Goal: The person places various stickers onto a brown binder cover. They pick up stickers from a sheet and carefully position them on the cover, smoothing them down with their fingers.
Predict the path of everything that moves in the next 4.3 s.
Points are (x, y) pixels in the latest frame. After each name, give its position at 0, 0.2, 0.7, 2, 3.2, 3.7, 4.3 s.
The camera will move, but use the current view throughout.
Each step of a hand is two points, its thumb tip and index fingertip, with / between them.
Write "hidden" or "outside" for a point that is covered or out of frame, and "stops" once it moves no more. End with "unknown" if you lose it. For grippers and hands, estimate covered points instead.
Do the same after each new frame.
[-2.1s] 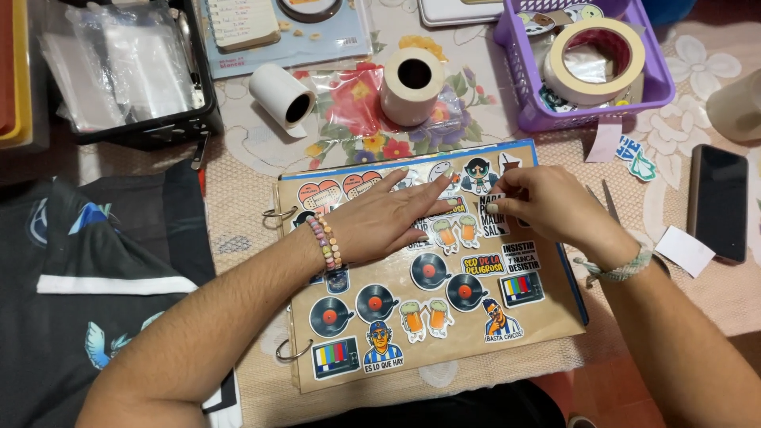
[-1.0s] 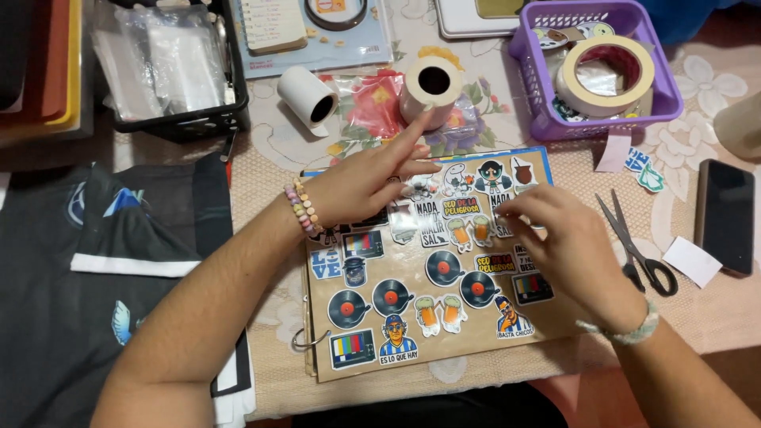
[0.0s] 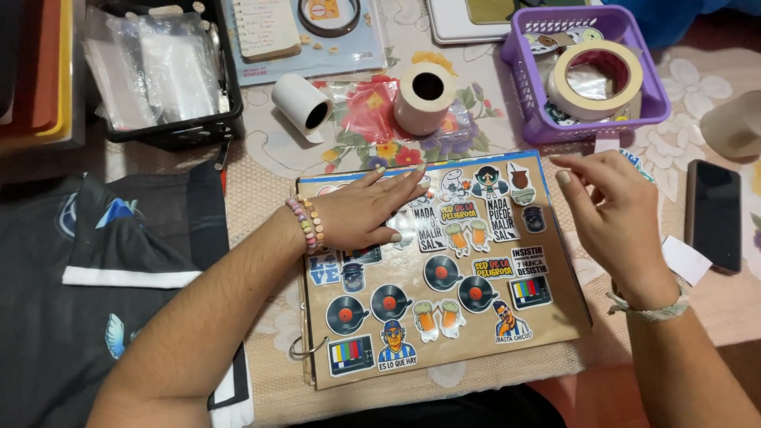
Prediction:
left hand: (399, 238)/(426, 174) (398, 237)/(425, 176) (399, 236)/(426, 174) (403, 238)/(425, 176) (407, 222)/(443, 171) (323, 233)/(357, 169) (316, 273)/(341, 198)
right hand: (562, 172)/(553, 160) (544, 202)/(522, 185) (537, 222)/(540, 204) (527, 219)/(532, 206) (457, 275)/(456, 255) (377, 259)/(363, 249) (359, 322)/(351, 292)

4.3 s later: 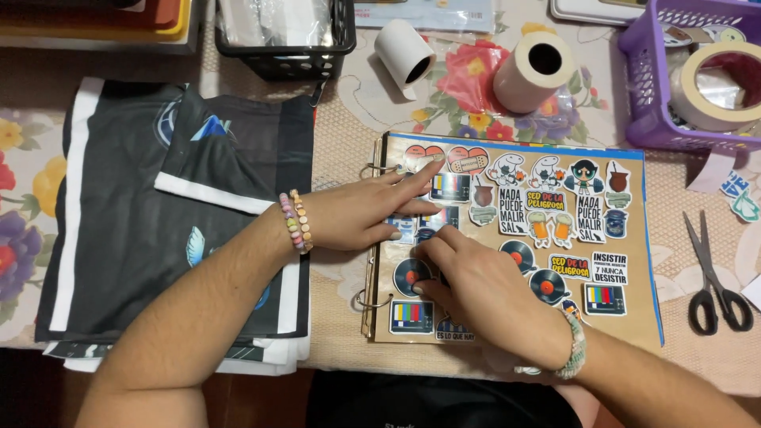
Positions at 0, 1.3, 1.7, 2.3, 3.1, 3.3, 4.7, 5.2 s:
vinyl record sticker: (458, 277) (458, 277) (458, 277) (454, 277) (453, 255) stops
vinyl record sticker: (516, 257) (516, 257) hidden hidden hidden hidden (517, 266) (499, 246)
left hand: (395, 231)/(442, 159) (382, 284)/(435, 163) (396, 268)/(437, 167) (414, 258)/(449, 172) (413, 258)/(448, 172) (413, 258)/(448, 173) (418, 272)/(471, 217) (418, 274)/(469, 217)
right hand: (425, 288)/(421, 258) (415, 256)/(416, 253) (435, 241)/(452, 221) (465, 277)/(464, 263) (460, 253)/(461, 245) (458, 257)/(467, 230) (524, 264)/(524, 256) (502, 250)/(503, 225)

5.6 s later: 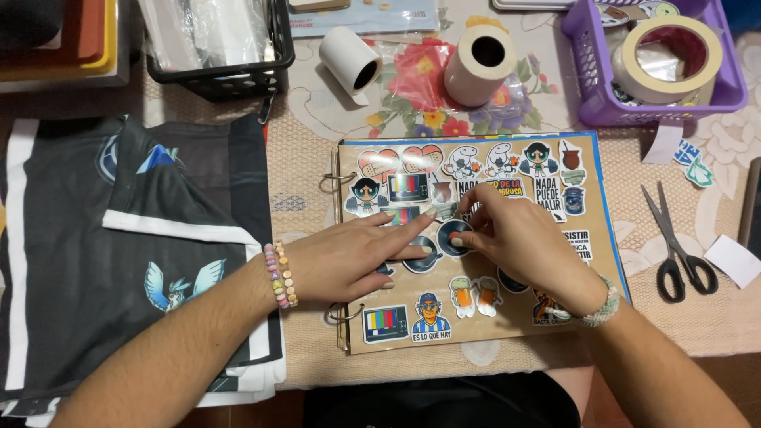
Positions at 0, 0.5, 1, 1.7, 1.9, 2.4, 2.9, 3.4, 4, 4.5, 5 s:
vinyl record sticker: (512, 279) (512, 279) (512, 279) (516, 271) (516, 274) (521, 279) (495, 244) (489, 240) stops
left hand: (390, 281)/(432, 216) (389, 280)/(431, 217) (390, 279)/(432, 213) (389, 280)/(430, 214) (388, 280)/(429, 213) (391, 285)/(430, 216) (391, 283)/(429, 216) (390, 283)/(431, 217) (392, 296)/(432, 218) (386, 313)/(430, 221) (368, 274)/(425, 210)
right hand: (465, 239)/(464, 211) (459, 242)/(462, 208) (465, 236)/(488, 206) (519, 290)/(523, 257) (520, 287)/(527, 265) (539, 272)/(538, 279) (500, 236)/(504, 234) (481, 240)/(498, 219) (469, 283)/(473, 262) (434, 317)/(440, 300) (404, 327)/(401, 320)

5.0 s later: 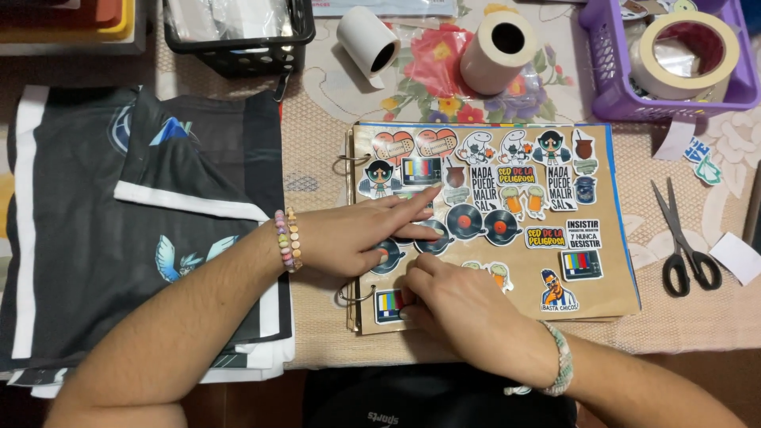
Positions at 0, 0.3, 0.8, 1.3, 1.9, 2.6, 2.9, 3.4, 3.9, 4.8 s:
left hand: (379, 255)/(439, 191) (379, 254)/(439, 187) (380, 252)/(439, 188) (381, 252)/(438, 187) (382, 253)/(439, 189) (394, 299)/(442, 192) (393, 296)/(439, 190) (393, 298)/(441, 191) (399, 290)/(445, 194) (460, 321)/(503, 198)
right hand: (413, 308)/(410, 301) (407, 313)/(406, 291) (417, 305)/(424, 307) (402, 301)/(407, 305) (429, 255)/(443, 240) (445, 308)/(446, 275) (440, 300)/(447, 290) (440, 303)/(454, 299) (497, 248)/(500, 238) (484, 278)/(485, 275)

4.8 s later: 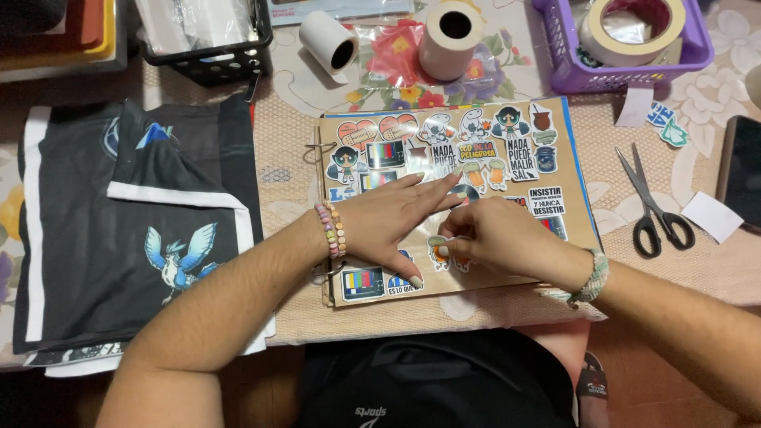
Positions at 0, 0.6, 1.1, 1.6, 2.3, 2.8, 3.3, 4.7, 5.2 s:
beer mugs sticker: (449, 253) (444, 274) (445, 276) (446, 273) stops
Basta Chicos man sticker: (524, 257) (524, 257) (524, 257) (524, 257) (524, 257) (524, 257) (525, 259) (488, 269) (492, 272)
left hand: (424, 289)/(457, 170) (419, 301)/(459, 172) (436, 278)/(459, 174) (435, 269)/(459, 175) (432, 268)/(460, 174) (450, 263)/(474, 195) (480, 272)/(512, 198) (466, 274)/(508, 186) (474, 269)/(504, 167)
right hand: (449, 250)/(451, 248) (437, 271)/(443, 269) (436, 271)/(442, 262) (439, 268)/(447, 267) (458, 274)/(469, 238) (567, 246)/(568, 237) (524, 268)/(526, 242) (488, 270)/(495, 265) (615, 166)/(632, 179)

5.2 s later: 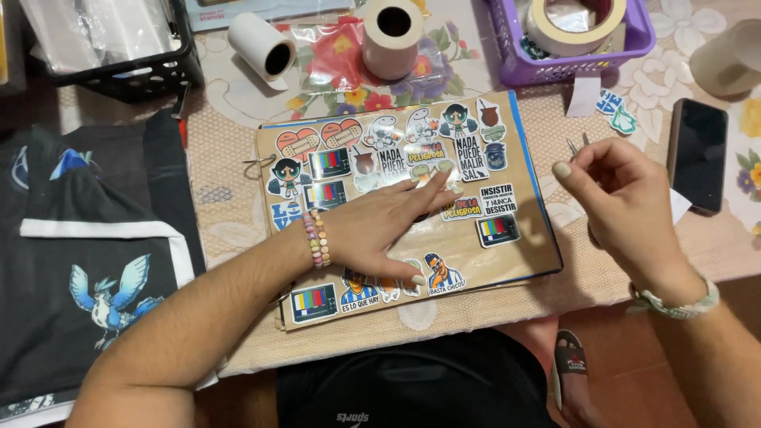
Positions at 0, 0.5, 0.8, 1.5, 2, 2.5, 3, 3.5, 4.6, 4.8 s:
retro TV sticker: (497, 229) (498, 230) (497, 231) (498, 232) (496, 233) (498, 235) (500, 241) (495, 236) (492, 225) (481, 249)
left hand: (423, 282)/(444, 174) (465, 282)/(498, 197) (460, 281)/(493, 189) (459, 282)/(493, 190) (458, 282)/(493, 190) (458, 282)/(492, 191) (458, 285)/(493, 193) (459, 284)/(493, 194) (472, 228)/(470, 131) (463, 248)/(490, 154)
right hand: (558, 163)/(575, 176) (510, 236)/(518, 213) (521, 233)/(521, 219) (511, 236)/(515, 237) (499, 237)/(504, 224) (504, 239)/(506, 232) (509, 248)/(513, 240) (480, 268)/(501, 231) (464, 280)/(505, 243) (485, 248)/(488, 239)

